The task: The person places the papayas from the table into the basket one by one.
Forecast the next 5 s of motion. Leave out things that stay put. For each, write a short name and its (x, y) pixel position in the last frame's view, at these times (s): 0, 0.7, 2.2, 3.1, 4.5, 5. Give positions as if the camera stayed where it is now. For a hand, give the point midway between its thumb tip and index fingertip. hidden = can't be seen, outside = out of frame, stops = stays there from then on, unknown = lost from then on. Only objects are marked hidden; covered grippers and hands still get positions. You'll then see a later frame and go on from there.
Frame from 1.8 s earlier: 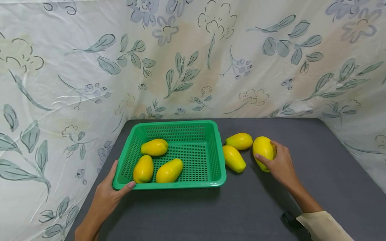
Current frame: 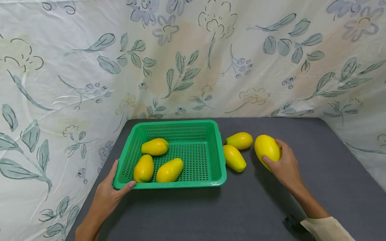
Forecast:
large yellow papaya: (267, 152) (263, 150) (242, 153) (228, 156) (188, 147) (188, 147)
right hand: (272, 148) (268, 145) (246, 149) (232, 152) (238, 150) (239, 151)

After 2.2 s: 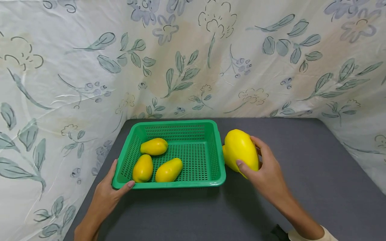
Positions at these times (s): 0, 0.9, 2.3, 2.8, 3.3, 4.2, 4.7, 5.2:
large yellow papaya: (241, 153) (227, 156) (188, 147) stops
right hand: (246, 149) (232, 152) (237, 149) (238, 150) (238, 151) (236, 153) stops

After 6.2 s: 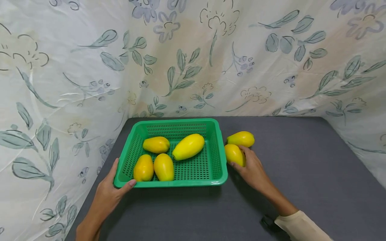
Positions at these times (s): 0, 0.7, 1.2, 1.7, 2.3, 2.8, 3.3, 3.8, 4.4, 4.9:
yellow papaya: (235, 156) (237, 154) (239, 153) (240, 152) (235, 152) (228, 154) (219, 157) (192, 169) stops
right hand: (237, 154) (241, 151) (244, 149) (245, 148) (239, 148) (232, 149) (227, 151) (230, 151) (234, 150) (239, 148)

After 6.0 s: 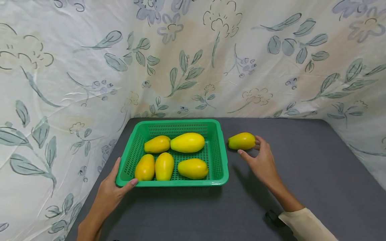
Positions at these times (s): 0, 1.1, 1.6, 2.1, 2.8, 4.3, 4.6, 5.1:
yellow papaya: (242, 141) (241, 141) (241, 140) (240, 140) (241, 142) (247, 137) (246, 135) (239, 134)
right hand: (250, 142) (247, 139) (244, 139) (241, 139) (241, 142) (248, 137) (247, 136) (239, 136)

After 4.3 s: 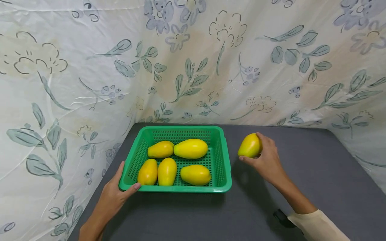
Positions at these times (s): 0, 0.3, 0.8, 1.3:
yellow papaya: (250, 147) (249, 145) (241, 145) (233, 147)
right hand: (251, 145) (250, 143) (242, 144) (232, 146)

